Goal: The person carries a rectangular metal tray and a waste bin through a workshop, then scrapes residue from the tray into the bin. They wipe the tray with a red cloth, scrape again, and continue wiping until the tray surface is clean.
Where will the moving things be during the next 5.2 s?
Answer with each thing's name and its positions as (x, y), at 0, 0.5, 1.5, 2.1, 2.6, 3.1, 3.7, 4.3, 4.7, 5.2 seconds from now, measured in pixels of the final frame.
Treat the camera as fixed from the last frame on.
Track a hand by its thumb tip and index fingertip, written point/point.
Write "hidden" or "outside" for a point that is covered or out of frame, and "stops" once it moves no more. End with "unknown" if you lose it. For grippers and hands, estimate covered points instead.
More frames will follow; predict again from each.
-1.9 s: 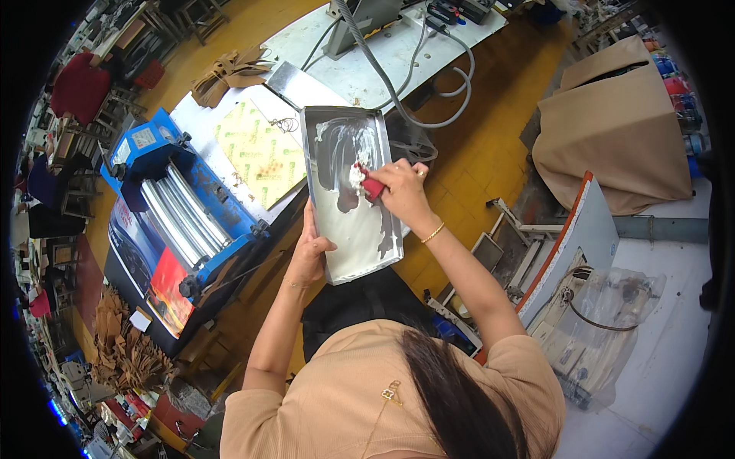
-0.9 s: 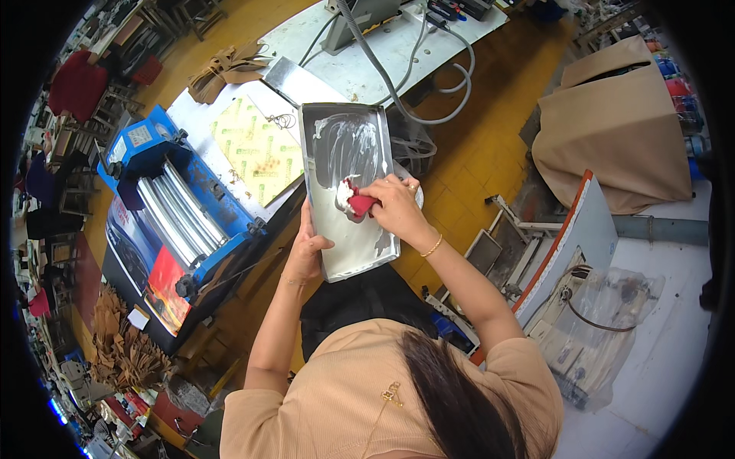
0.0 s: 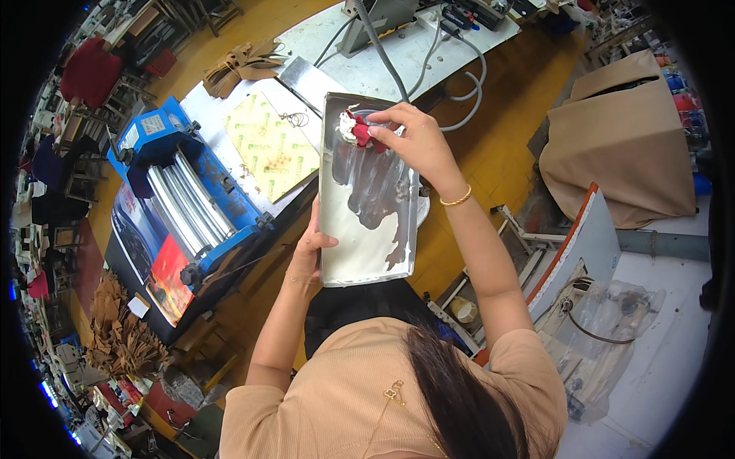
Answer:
rectangular metal tray: (369, 192) (368, 195) (367, 202) (344, 188) (340, 182) (346, 172) (347, 171) (330, 158) (330, 156) (320, 152)
small soiled red rag: (358, 131) (352, 144) (332, 139) (311, 204) (317, 242) (363, 181) (337, 177) (356, 204) (358, 169) (362, 174)
left hand: (334, 247)/(335, 185) (327, 244)/(335, 195) (328, 252)/(330, 186) (273, 194)/(301, 183) (298, 189)/(312, 180) (309, 184)/(306, 162) (311, 183)/(307, 158) (300, 173)/(289, 149) (300, 175)/(288, 147) (298, 174)/(280, 146)
right hand: (378, 131)/(372, 117) (360, 152)/(358, 134) (342, 143)/(330, 135) (325, 206)/(312, 202) (328, 239)/(316, 242) (377, 175)/(361, 171) (353, 168)/(337, 165) (365, 196)/(352, 190) (372, 166)/(363, 162) (377, 168)/(369, 165)

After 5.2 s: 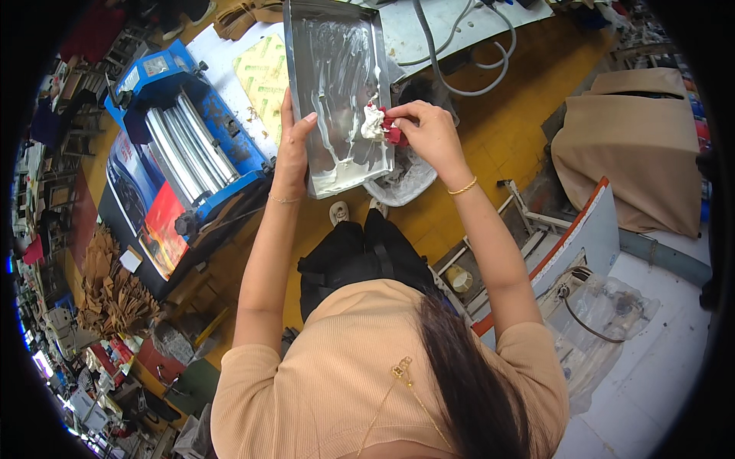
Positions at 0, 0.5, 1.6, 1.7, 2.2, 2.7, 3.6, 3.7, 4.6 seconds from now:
rectangular metal tray: (339, 96) (329, 96) (334, 121) (333, 123) (310, 124) (310, 132) (124, 299) (125, 323) (170, 399)
small soiled red rag: (381, 125) (371, 164) (359, 179) (378, 169) (428, 170) (412, 163) hidden hidden hidden
left hand: (313, 117)/(294, 87) (317, 124)/(291, 93) (319, 139)/(299, 115) (316, 141)/(298, 117) (293, 150)/(271, 129) (287, 164)/(264, 143) (144, 335)/(124, 307) (144, 356)/(129, 334) (184, 419)/(180, 407)
right hand: (399, 120)/(390, 116) (381, 159)/(376, 153) (370, 176)/(365, 168) (389, 168)/(384, 159) (435, 171)/(436, 161) (463, 145)/(454, 129) (214, 339)/(192, 309) (199, 358)/(176, 334) (139, 270)/(128, 253)

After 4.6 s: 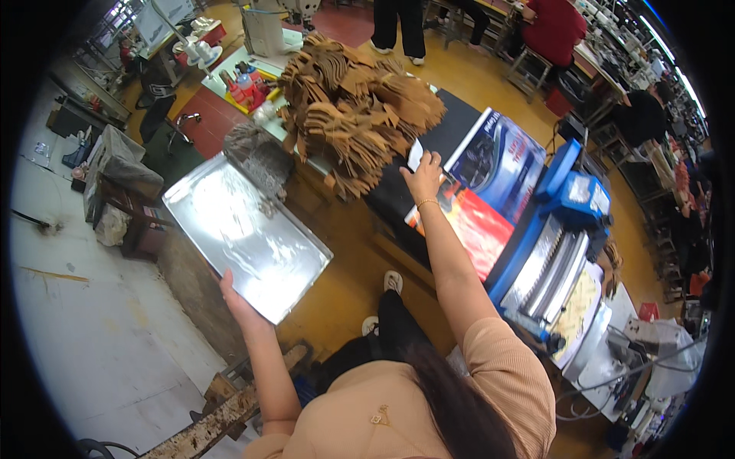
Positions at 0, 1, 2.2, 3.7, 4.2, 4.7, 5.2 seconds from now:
rectangular metal tray: (247, 235) (359, 198) hidden (465, 360) (460, 367) (457, 360) (462, 351)
grey cardboard scraper: (415, 155) (493, 155) (489, 299) (528, 336) (509, 308) (488, 331) (461, 340)
left hand: (225, 270)/(233, 249) (312, 222)/(333, 208) unknown
right hand: (403, 169)/(425, 156) (495, 168)/(495, 153) (488, 322)/(493, 309) (524, 351)/(532, 340) (526, 319)/(527, 303) (512, 337)/(513, 322) (475, 348)/(471, 332)

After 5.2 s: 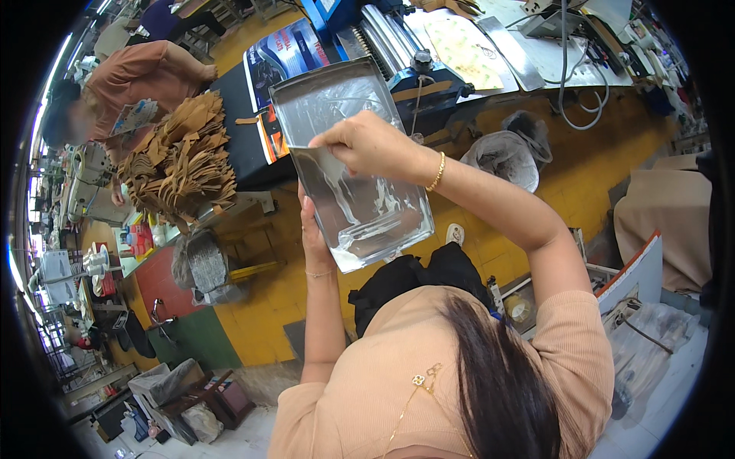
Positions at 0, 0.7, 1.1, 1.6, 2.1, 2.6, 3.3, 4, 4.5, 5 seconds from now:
rectangular metal tray: (351, 164) (340, 161) (322, 163) (321, 157) (305, 161) (305, 161) (302, 155) (291, 152) stops
grey cardboard scraper: (317, 158) (330, 138) (348, 224) (345, 180) (355, 149) (351, 165) (333, 150) (366, 188) (374, 186) (342, 221)
left hand: (306, 197)/(314, 166) (284, 189)/(303, 156) (277, 191)/(293, 161) (281, 187)/(286, 162) (275, 194)/(274, 169) (274, 193)/(274, 173) (280, 187)/(273, 168) (271, 190)/(259, 165) (275, 190)/(263, 168) (276, 197)/(264, 175)
right hand: (334, 147)/(316, 145) (346, 128)/(331, 129) (353, 208)/(338, 210) (359, 168)/(343, 170) (377, 141)/(358, 138) (372, 160)/(357, 156) (367, 150)/(352, 144) (386, 171)/(374, 171) (390, 176)/(377, 174) (364, 209)/(348, 203)

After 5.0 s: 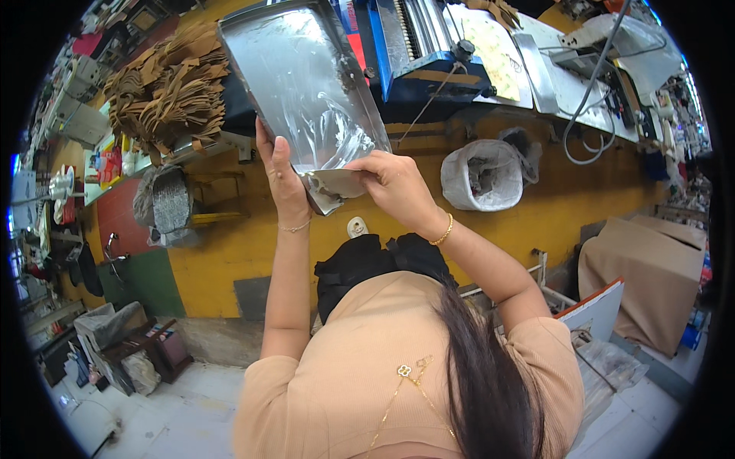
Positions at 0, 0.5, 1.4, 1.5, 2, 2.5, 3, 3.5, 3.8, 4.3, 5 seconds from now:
rectangular metal tray: (307, 101) (306, 104) (320, 112) (318, 110) (328, 109) (343, 105) (346, 111) (348, 120) (343, 140) (334, 154) (307, 188)
grey cardboard scraper: (338, 182) (336, 180) (321, 187) (325, 184) (363, 156) (400, 144) (373, 146) (360, 158) (483, 125) (519, 180) hidden
left hand: (277, 139)/(265, 113) (256, 138)/(268, 108) (263, 142)/(280, 117) (265, 142)/(281, 117) (276, 135)/(289, 111) (295, 125)/(301, 102) (304, 136)/(303, 111) (313, 144)/(313, 118) (287, 157)/(302, 142) (296, 182)/(306, 162) (279, 237)/(286, 204)
right hand: (364, 176)/(350, 165) (365, 163)/(356, 161) (347, 189)/(342, 184) (347, 190)/(343, 186) (378, 163)/(377, 159) (416, 149)/(420, 147) (387, 158)/(388, 156) (377, 162)/(381, 160) (489, 140)/(483, 139) (538, 176)/(545, 172) (530, 69)/(528, 74)

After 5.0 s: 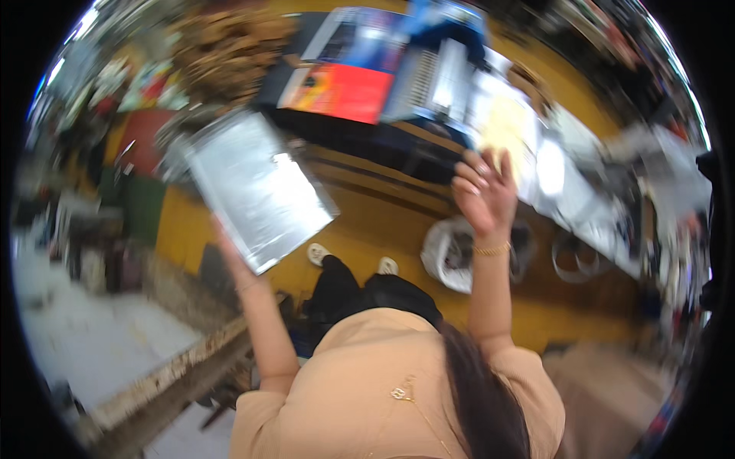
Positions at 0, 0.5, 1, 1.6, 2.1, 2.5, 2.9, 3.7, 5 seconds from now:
rectangular metal tray: (258, 189) (157, 222) (136, 248) (121, 242) (115, 193) (126, 140) (173, 122) (295, 73) (305, 36)
larger red cloth: hidden (153, 93) (153, 93) (174, 88) (139, 72) (115, 110) (157, 138) (269, 68) (288, 55)
left hand: (216, 216)/(239, 195) (139, 250)/(149, 234) (128, 275)/(133, 263) (111, 259)/(120, 254) (103, 212)/(111, 204) (107, 164)/(120, 156) (147, 137)/(170, 129) (272, 99)/(286, 79) (275, 58)/(290, 41)
right hand: (510, 155)/(496, 157) (214, 122)/(207, 133) (157, 123)/(158, 127) (178, 85)/(182, 80) (142, 60)/(142, 60) (122, 108)/(121, 105) (145, 103)/(153, 78) (266, 105)/(273, 80) (352, 16)/(355, 10)

